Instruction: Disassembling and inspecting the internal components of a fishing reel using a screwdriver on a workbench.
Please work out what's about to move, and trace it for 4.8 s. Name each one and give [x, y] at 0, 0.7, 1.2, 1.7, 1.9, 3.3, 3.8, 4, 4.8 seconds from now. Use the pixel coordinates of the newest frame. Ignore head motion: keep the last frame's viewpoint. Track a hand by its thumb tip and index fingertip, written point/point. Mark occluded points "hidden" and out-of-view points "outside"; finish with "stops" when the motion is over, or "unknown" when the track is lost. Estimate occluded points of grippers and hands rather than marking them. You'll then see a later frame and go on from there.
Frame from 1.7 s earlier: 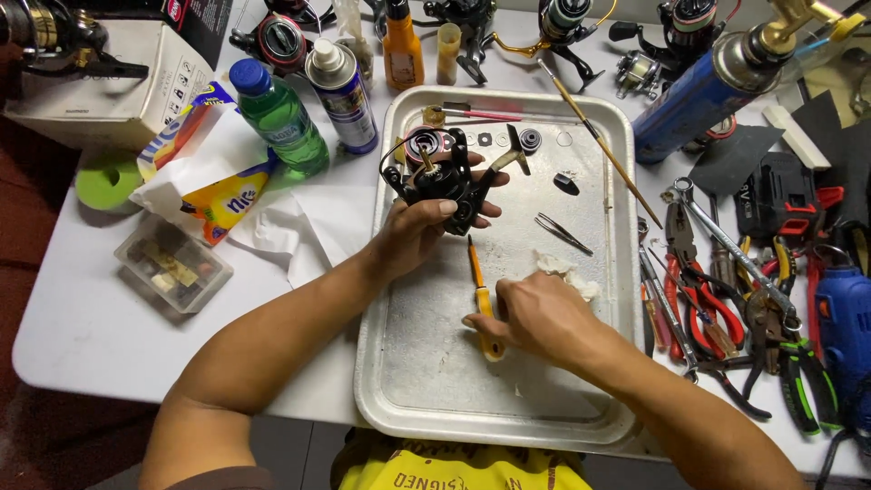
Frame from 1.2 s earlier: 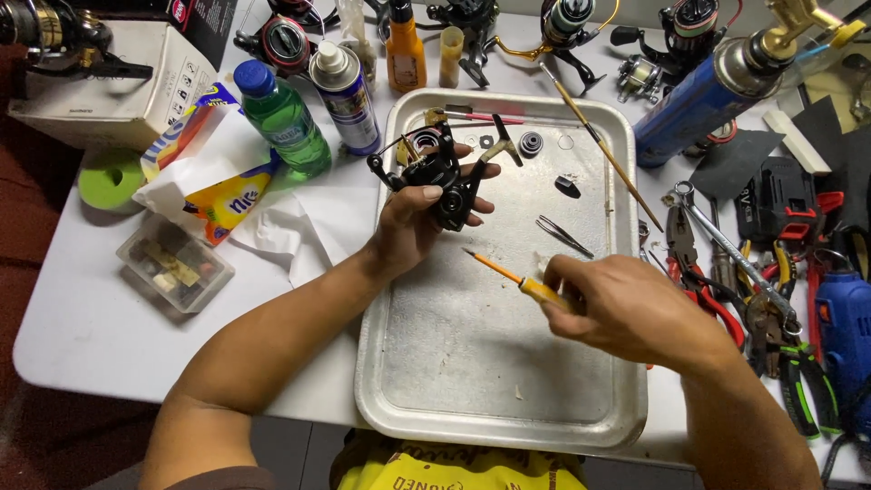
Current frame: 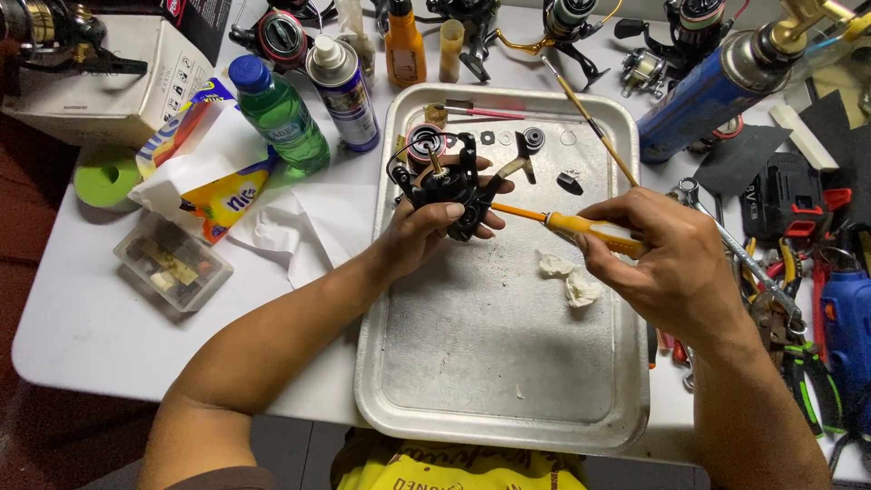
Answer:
black spinning fishing reel body: [455, 189] [456, 192] [456, 192] [466, 198] [467, 200] [465, 197] [469, 202] [470, 200] [460, 192]
yellow-handled screwdriver: [569, 225] [557, 240] [567, 242] [550, 243] [551, 244] [551, 250] [557, 256] [561, 250] [558, 257]
left hand: [460, 211]/[485, 165] [473, 217]/[488, 169] [462, 192]/[491, 168] [457, 202]/[501, 180] [457, 203]/[502, 182] [476, 227]/[487, 185] [467, 219]/[504, 203] [460, 208]/[505, 197] [427, 170]/[490, 174]
right hand: [586, 238]/[589, 220] [558, 253]/[556, 238] [578, 265]/[569, 234] [561, 266]/[549, 239] [561, 263]/[548, 237] [551, 272]/[543, 251] [552, 261]/[538, 256] [560, 263]/[545, 251] [569, 276]/[548, 256]

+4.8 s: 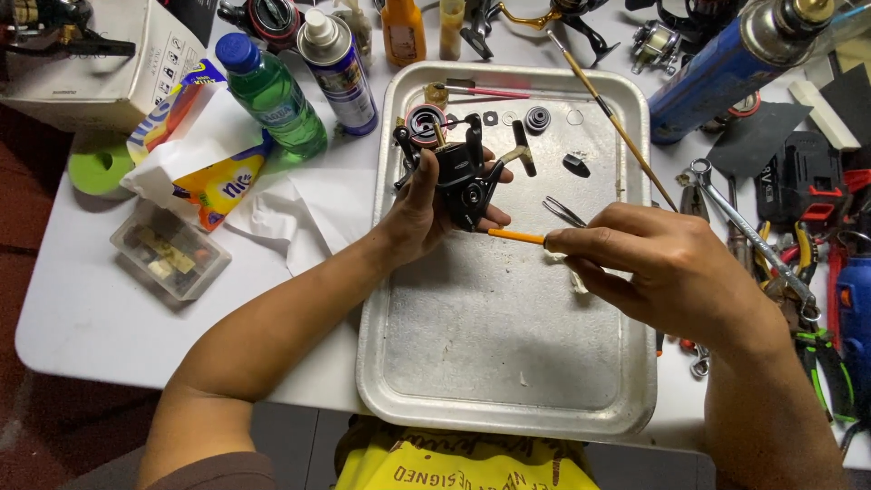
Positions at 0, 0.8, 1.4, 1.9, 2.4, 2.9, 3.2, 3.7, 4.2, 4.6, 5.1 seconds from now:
yellow-handled screwdriver: [561, 244] [556, 240] [547, 239] [545, 237] [549, 241] [551, 244] [548, 243] [550, 236] [566, 243] [578, 215] [577, 216]
left hand: [425, 153]/[492, 156] [466, 173]/[487, 147] [469, 187]/[483, 137] [468, 190]/[467, 140] [469, 186]/[484, 144] [471, 189]/[490, 152] [468, 184]/[488, 149] [466, 180]/[487, 147] [468, 183]/[493, 151] [466, 196]/[498, 164] [467, 197]/[497, 162]
right hand: [573, 263]/[551, 242] [566, 253]/[574, 208] [554, 249]/[566, 236] [549, 251]/[559, 242] [564, 249]/[541, 243] [561, 257]/[561, 208] [567, 255]/[567, 206] [561, 260]/[573, 198] [580, 261]/[589, 221] [594, 224]/[602, 208] [590, 226]/[603, 212]

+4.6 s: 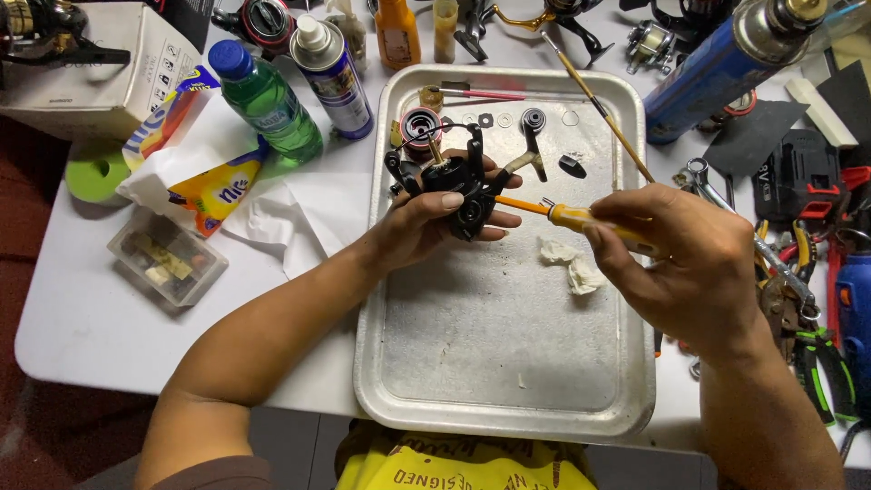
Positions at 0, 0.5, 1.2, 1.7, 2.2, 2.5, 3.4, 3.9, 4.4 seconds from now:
yellow-handled screwdriver: [572, 218] [570, 219] [557, 226] [566, 208] [549, 221] [546, 222] stops
left hand: [460, 200]/[492, 167] [461, 201]/[491, 165] [473, 205]/[488, 163] [460, 175]/[491, 158] [459, 181]/[496, 165] [458, 180]/[496, 165] [465, 187]/[495, 176] [464, 182]/[496, 173] [455, 174]/[497, 173]
right hand: [587, 227]/[595, 211] [584, 229]/[596, 215] [580, 251]/[586, 203] [580, 228]/[590, 204] [571, 232]/[573, 212] [561, 242]/[568, 214] [572, 246]/[568, 208] [559, 259]/[573, 212] [556, 252]/[563, 221]

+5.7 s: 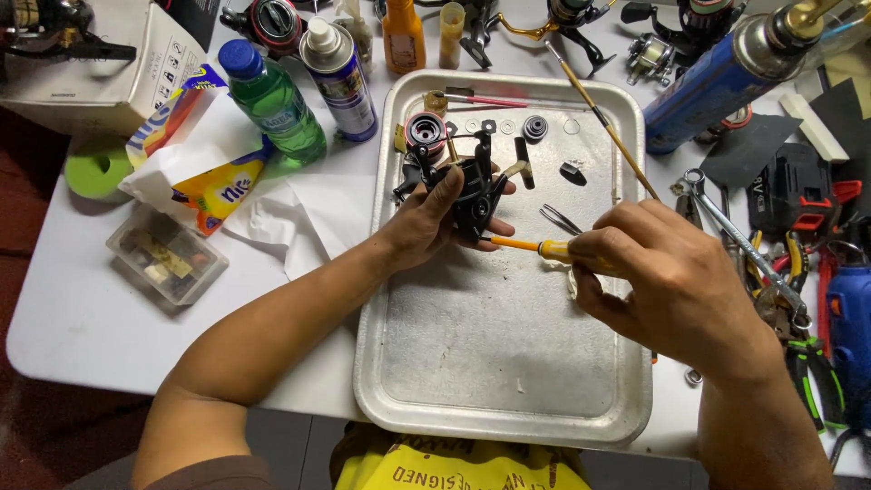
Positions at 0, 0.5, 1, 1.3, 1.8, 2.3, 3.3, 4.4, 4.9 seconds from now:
yellow-handled screwdriver: [559, 252] [554, 259] [554, 255] [554, 254] [555, 253] [593, 227] [580, 229] [577, 233] [570, 236]
left hand: [458, 172]/[499, 168] [461, 176]/[501, 165] [461, 178]/[501, 166] [462, 178]/[501, 167] [460, 178]/[502, 165] [465, 182]/[506, 171] [466, 190]/[509, 179] [468, 192]/[512, 178] [479, 203]/[505, 177]
right hand: [567, 271]/[577, 252] [562, 274]/[560, 233] [567, 273]/[568, 225] [568, 274]/[572, 229] [558, 273]/[575, 234] [611, 229]/[626, 227] [592, 232]/[603, 228] [594, 247]/[594, 233] [583, 255]/[595, 221]

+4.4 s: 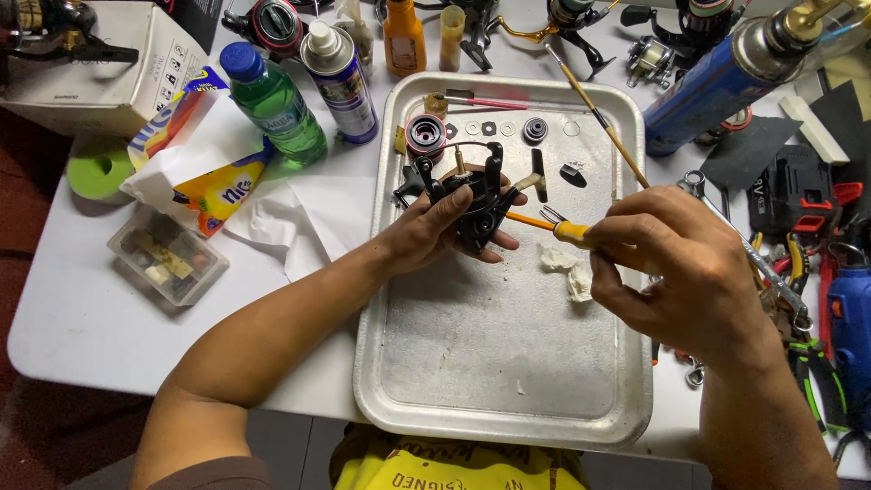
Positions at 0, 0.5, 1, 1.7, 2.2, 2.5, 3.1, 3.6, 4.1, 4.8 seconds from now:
yellow-handled screwdriver: [576, 234] [569, 237] [571, 230] [550, 233] [550, 234] [552, 239] [554, 237] [554, 235] [554, 230] [567, 233]
left hand: [467, 194]/[511, 180] [478, 205]/[504, 178] [475, 198]/[504, 177] [465, 190]/[509, 181] [468, 193]/[510, 184] [470, 194]/[508, 184] [470, 196]/[508, 186] [467, 192]/[507, 186] [458, 186]/[508, 183] [438, 166]/[499, 166]
right hand: [592, 248]/[593, 235] [581, 256]/[593, 222] [586, 253]/[594, 211] [570, 244]/[572, 233] [567, 248]/[571, 232] [556, 272]/[579, 210] [570, 261]/[584, 207] [577, 250]/[582, 206] [573, 247]/[586, 211] [584, 243]/[593, 217]

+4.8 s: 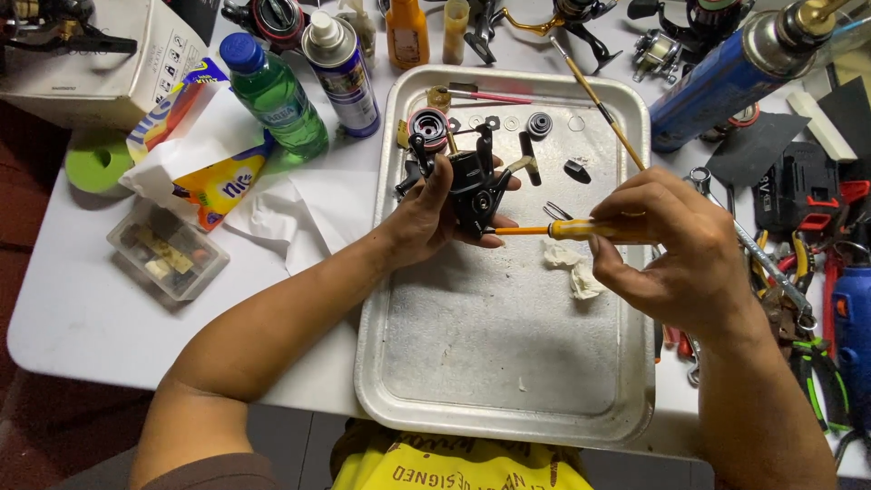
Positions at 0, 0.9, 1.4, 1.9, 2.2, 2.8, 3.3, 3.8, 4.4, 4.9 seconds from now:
yellow-handled screwdriver: [572, 230] [563, 242] [561, 244] [563, 244] [563, 245] [566, 247] [569, 245] [567, 247] [563, 250] [560, 251]
left hand: [442, 161]/[503, 161] [457, 175]/[503, 164] [456, 172]/[501, 159] [458, 174]/[503, 163] [458, 173]/[505, 166] [457, 174]/[500, 160] [459, 174]/[503, 163] [469, 178]/[506, 165] [485, 194]/[507, 169] [481, 187]/[505, 166]
right hand: [589, 240]/[599, 214] [585, 254]/[591, 215] [577, 267]/[584, 218] [577, 261]/[584, 219] [571, 270]/[593, 216] [574, 271]/[594, 215] [589, 250]/[596, 210] [583, 263]/[594, 212] [578, 262]/[585, 217] [560, 289]/[581, 225]

